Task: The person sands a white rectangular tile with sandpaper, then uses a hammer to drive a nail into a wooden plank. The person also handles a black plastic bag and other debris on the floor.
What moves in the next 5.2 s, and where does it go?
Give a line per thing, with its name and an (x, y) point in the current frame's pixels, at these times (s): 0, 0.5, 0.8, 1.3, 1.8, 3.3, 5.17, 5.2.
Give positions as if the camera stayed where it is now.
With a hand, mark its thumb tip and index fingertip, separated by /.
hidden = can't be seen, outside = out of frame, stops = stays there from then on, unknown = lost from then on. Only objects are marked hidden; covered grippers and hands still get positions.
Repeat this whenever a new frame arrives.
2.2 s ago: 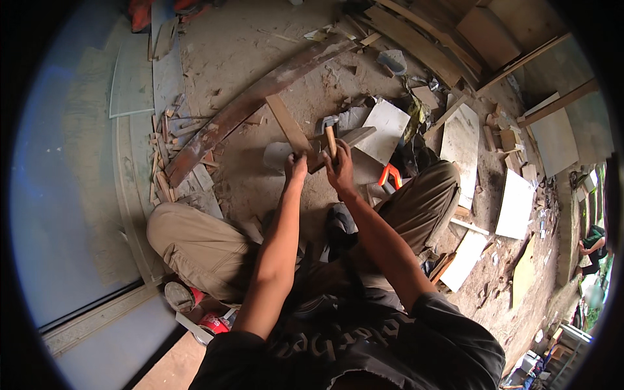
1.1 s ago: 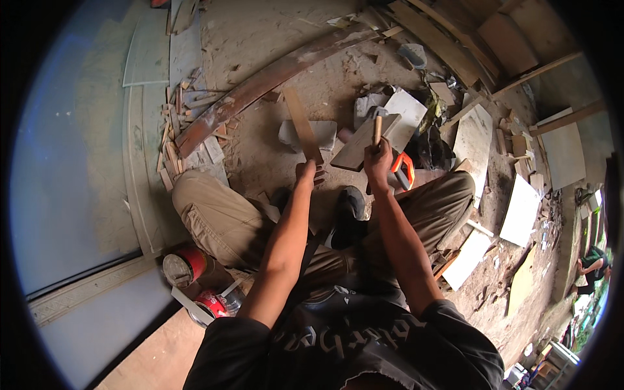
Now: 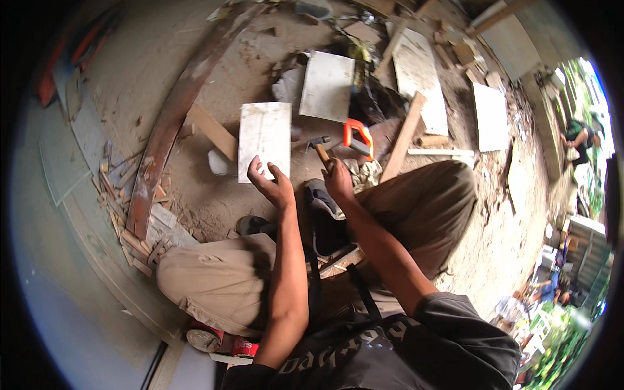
claw hammer with wooden handle: (323, 154) (307, 170) stops
white rectangular tile: (264, 141) (322, 153) stops
gray-black plastic bag: hidden (461, 220) (461, 220) (467, 223) (461, 236) (436, 211) (407, 214) (408, 212)
left hand: (270, 166)/(257, 158) (405, 115)/(402, 101) (455, 174)/(454, 168) (446, 182)/(432, 174) (437, 191)/(431, 195) (408, 170)/(413, 162) (425, 181)/(427, 171) (426, 181)/(427, 171)
right hand: (324, 172)/(330, 163) (449, 106)/(450, 97) (425, 192)/(444, 190) (447, 210)/(449, 209) (448, 219)/(448, 220) (403, 226)/(417, 219) (385, 202)/(385, 195) (385, 200)/(386, 193)

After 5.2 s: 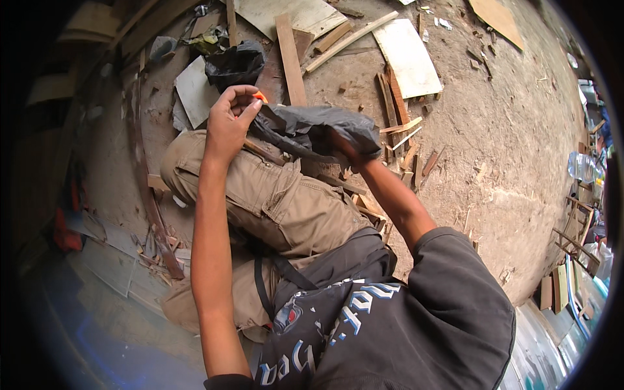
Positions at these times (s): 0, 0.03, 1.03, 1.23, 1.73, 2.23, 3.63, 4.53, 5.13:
gray-black plastic bag: (314, 133) (315, 130) (330, 120) (328, 120) (322, 125) (334, 121) (335, 136) stops
black plastic bag: (235, 65) (235, 65) (235, 65) (235, 65) (235, 65) (235, 65) (261, 51) (257, 46) (265, 47)
left hand: (260, 102)/(257, 91) (260, 100)/(258, 90) (273, 95)/(271, 85) (273, 96)/(271, 85) (269, 99)/(266, 88) (280, 96)/(277, 85) (181, 59)/(180, 66) (181, 54)/(179, 64) (183, 54)/(182, 65)
right hand: (326, 128)/(324, 121) (324, 126)/(322, 119) (349, 114)/(351, 98) (342, 118)/(342, 99) (329, 137)/(327, 122) (350, 135)/(350, 124) (249, 66)/(245, 58) (245, 64)/(243, 58) (249, 66)/(247, 64)

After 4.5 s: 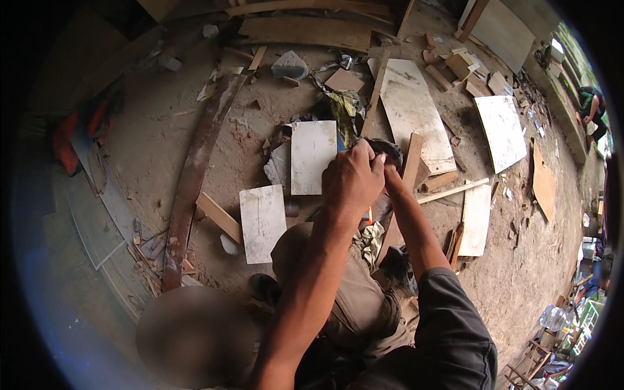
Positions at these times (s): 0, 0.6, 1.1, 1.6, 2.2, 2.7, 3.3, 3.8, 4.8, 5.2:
black plastic bag: (385, 153) (389, 157) (391, 161) (387, 163) (378, 163) (394, 159) (391, 160) (395, 177) stops
left hand: (380, 156)/(366, 161) (388, 165)/(374, 170) (398, 164)/(382, 168) (395, 157)/(379, 161) (388, 153)/(371, 161) (406, 154)/(389, 159) (414, 153)/(395, 154) (411, 186)/(396, 182) (372, 229)/(362, 219) (363, 236)/(354, 227)
right hand: (364, 160)/(363, 151) (363, 162)/(360, 156) (367, 165)/(363, 160) (356, 168)/(357, 165) (381, 161)/(380, 160) (390, 151)/(385, 152) (400, 152)/(397, 155) (449, 224)/(443, 224) (428, 211)/(423, 213) (408, 185)/(412, 184)

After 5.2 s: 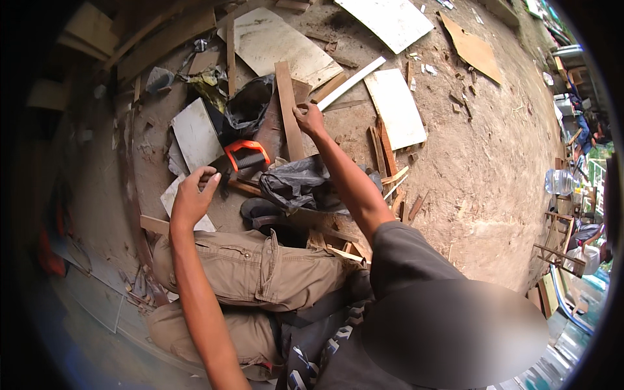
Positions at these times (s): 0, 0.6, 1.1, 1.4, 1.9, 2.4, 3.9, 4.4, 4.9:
gray-black plastic bag: (305, 185) (317, 170) (323, 170) (321, 183) (334, 185) (341, 183) (333, 194) stops
left hand: (219, 177)/(214, 174) (266, 178)/(272, 157) (280, 169)/(285, 145) (284, 170)/(289, 146) (294, 177)/(302, 151) (293, 176)/(302, 152) (291, 180)/(300, 156) (301, 183)/(303, 157) (302, 183)/(302, 159)
right hand: (289, 109)/(297, 106) (333, 170)/(335, 143) (326, 174)/(327, 163) (339, 176)/(337, 170) (343, 180)/(343, 173) (351, 176)/(350, 173) unknown

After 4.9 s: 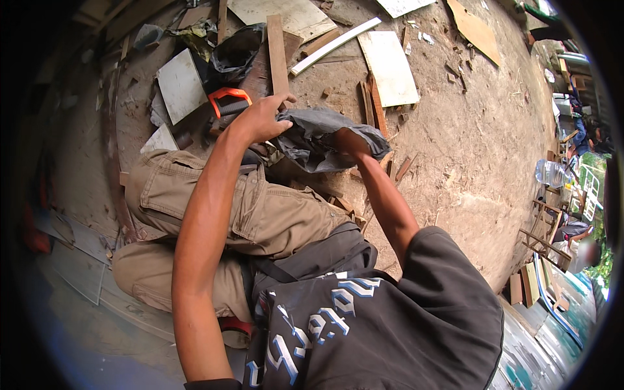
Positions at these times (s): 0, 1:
left hand: (294, 122)/(297, 99) (333, 115)/(338, 98)
right hand: (335, 142)/(342, 142) (350, 125)/(350, 114)

